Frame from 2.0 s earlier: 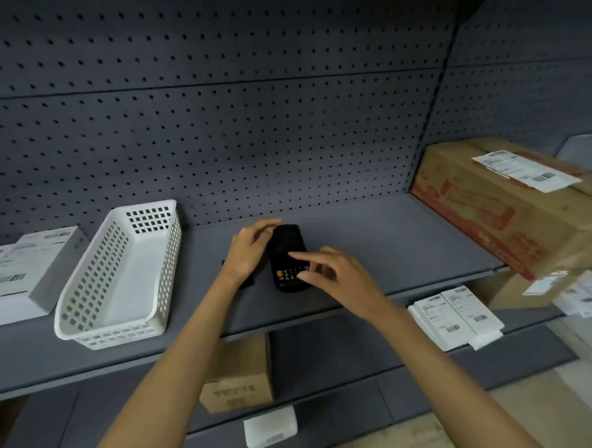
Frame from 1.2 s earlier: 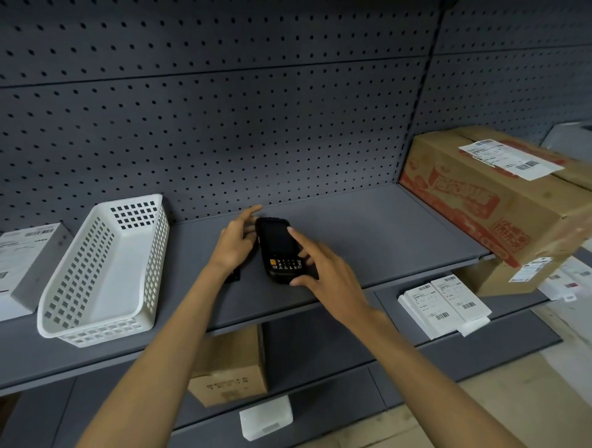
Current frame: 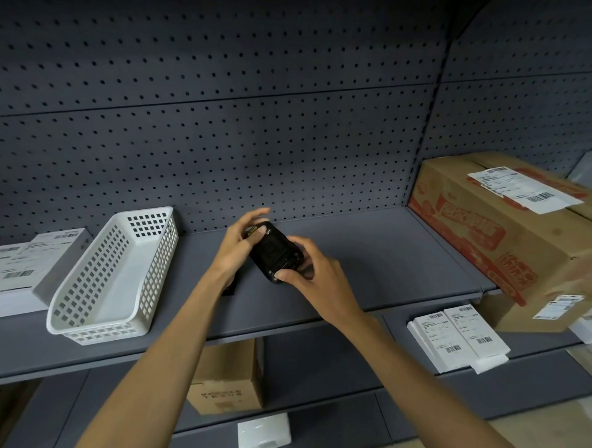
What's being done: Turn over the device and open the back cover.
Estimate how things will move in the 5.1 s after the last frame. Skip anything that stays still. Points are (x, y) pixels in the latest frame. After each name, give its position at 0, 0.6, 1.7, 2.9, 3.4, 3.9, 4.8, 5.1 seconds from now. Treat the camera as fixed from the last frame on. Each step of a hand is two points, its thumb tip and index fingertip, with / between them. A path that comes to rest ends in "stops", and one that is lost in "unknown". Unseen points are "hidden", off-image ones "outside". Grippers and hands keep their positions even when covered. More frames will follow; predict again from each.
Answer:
black handheld scanner: (273, 250) (292, 267) stops
black back cover: (276, 253) (294, 272) stops
left hand: (265, 229)/(271, 211) (291, 243)/(299, 228) (281, 264)/(272, 230) (283, 273)/(270, 236) stops
right hand: (277, 271)/(286, 238) (287, 297)/(307, 266) (278, 252)/(290, 232) (276, 249)/(290, 237) (274, 246)/(290, 229) (281, 245)/(289, 236) (299, 246)/(289, 232) (299, 246)/(289, 231)

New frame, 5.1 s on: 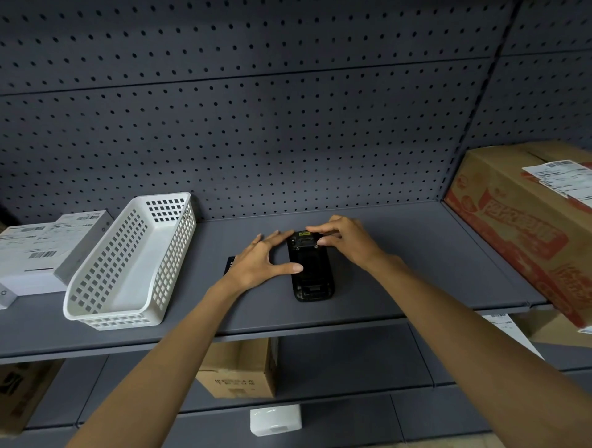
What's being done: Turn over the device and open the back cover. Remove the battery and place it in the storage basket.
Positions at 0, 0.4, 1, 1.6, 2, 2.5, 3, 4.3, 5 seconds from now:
black back cover: (312, 269) (312, 269) (312, 269) (311, 268) (311, 267) (311, 265) (310, 262) (363, 264) (361, 274)
left hand: (301, 269)/(290, 228) (301, 269)/(291, 228) (305, 267)/(298, 223) (298, 250)/(306, 247) (292, 242)/(304, 249) (289, 240)/(303, 248) (302, 242)/(302, 237) (358, 245)/(357, 241) (337, 243)/(343, 234)
right hand: (320, 241)/(310, 224) (321, 242)/(311, 227) (323, 242)/(309, 218) (326, 238)/(311, 247) (325, 238)/(310, 246) (320, 240)/(310, 243) (314, 242)/(312, 236) (367, 263)/(363, 243) (351, 256)/(348, 235)

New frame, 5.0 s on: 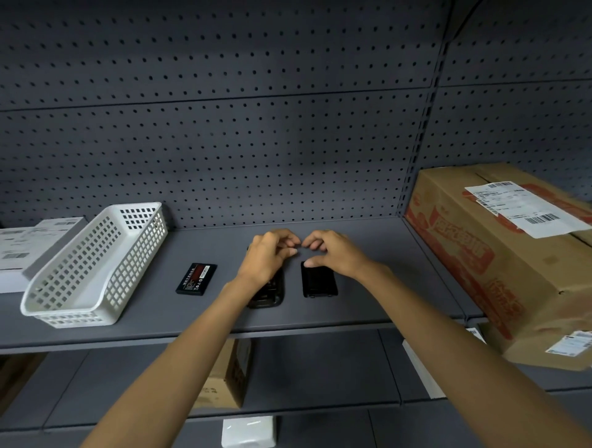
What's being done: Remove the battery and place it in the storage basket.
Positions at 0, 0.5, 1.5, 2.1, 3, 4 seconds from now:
black battery with red label: hidden (263, 276) (262, 277) (262, 271) (262, 262) (121, 227)
left hand: (292, 253)/(297, 245) (265, 264)/(263, 242) (258, 290)/(250, 250) (254, 278)/(251, 252) (254, 263)/(251, 250) (113, 237)/(109, 211)
right hand: (304, 266)/(304, 246) (266, 284)/(267, 248) (268, 285)/(269, 251) (271, 272)/(271, 253) (269, 257)/(268, 248) (130, 235)/(140, 208)

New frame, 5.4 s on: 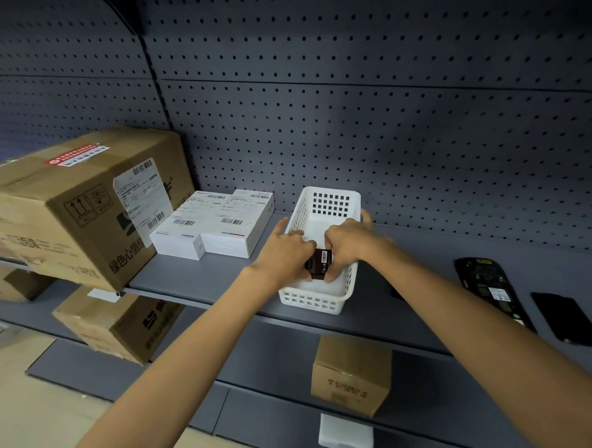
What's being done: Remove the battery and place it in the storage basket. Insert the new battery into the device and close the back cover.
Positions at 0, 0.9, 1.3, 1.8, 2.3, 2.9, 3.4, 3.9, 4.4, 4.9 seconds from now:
black battery with red label: (396, 292) (396, 292) (396, 292) (408, 284) (409, 282) (442, 262) (512, 266) (555, 266) (566, 271) (560, 271)
left hand: (309, 272)/(305, 247) (358, 222)/(362, 213) (405, 239)/(406, 223) (400, 302)/(405, 268) (411, 307)/(408, 264) (427, 289)/(429, 244) (498, 254)/(497, 246) (544, 259)/(546, 241) (548, 274)/(560, 264) (550, 270)/(548, 254)
right hand: (324, 280)/(333, 251) (388, 207)/(375, 210) (435, 222)/(423, 226) (420, 303)/(410, 269) (412, 306)/(407, 262) (458, 281)/(444, 246) (525, 293)/(511, 242) (548, 294)/(565, 251) (558, 279)/(575, 268) (559, 276)/(564, 257)

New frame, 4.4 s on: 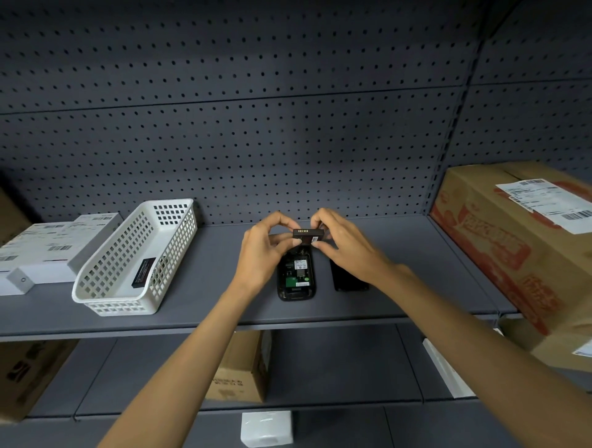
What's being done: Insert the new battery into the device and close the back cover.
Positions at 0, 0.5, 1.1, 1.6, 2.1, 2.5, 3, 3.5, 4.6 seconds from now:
black battery with red label: (308, 236) (304, 237) (297, 244) (297, 262) (295, 270) stops
left hand: (299, 241)/(297, 231) (296, 237)/(290, 225) (291, 246)/(292, 234) (302, 271)/(297, 256) (292, 276)/(292, 261) (292, 280)/(291, 260) (291, 282)/(290, 258) (288, 282)/(290, 259) (287, 280)/(289, 256)
right hand: (315, 243)/(315, 232) (311, 240)/(311, 225) (304, 264)/(302, 229) (307, 274)/(303, 256) (302, 276)/(298, 260) (302, 278)/(298, 258) (302, 278)/(297, 257) (303, 282)/(296, 257) (306, 277)/(298, 256)

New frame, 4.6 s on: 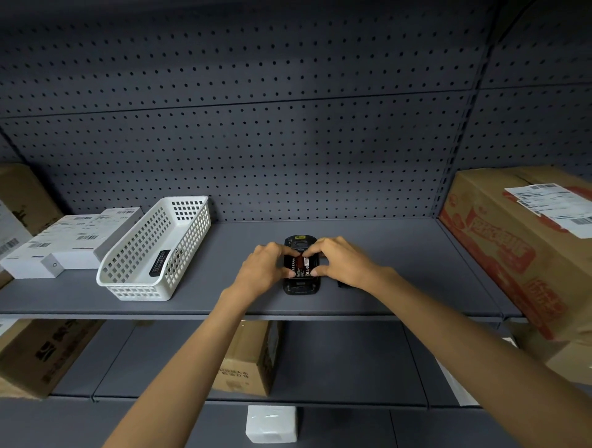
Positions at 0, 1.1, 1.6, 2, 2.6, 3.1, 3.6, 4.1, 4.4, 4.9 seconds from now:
black back cover: (344, 285) (364, 264) (351, 253) (311, 243) (285, 245) (289, 251) (293, 257) (295, 261) stops
left hand: (293, 275)/(296, 252) (351, 284)/(342, 252) (332, 242)/(332, 233) (301, 231)/(302, 216) (284, 237)/(285, 224) (287, 241)/(281, 233) (290, 247)/(288, 240) (296, 260)/(289, 240) (296, 260)/(290, 244) (292, 260)/(297, 244)
right hand: (311, 273)/(304, 253) (360, 288)/(358, 252) (349, 249)/(348, 233) (317, 239)/(313, 214) (299, 244)/(296, 217) (303, 250)/(304, 228) (306, 254)/(308, 239) (307, 259)/(309, 244) (307, 260)/(308, 245) (315, 253)/(305, 241)

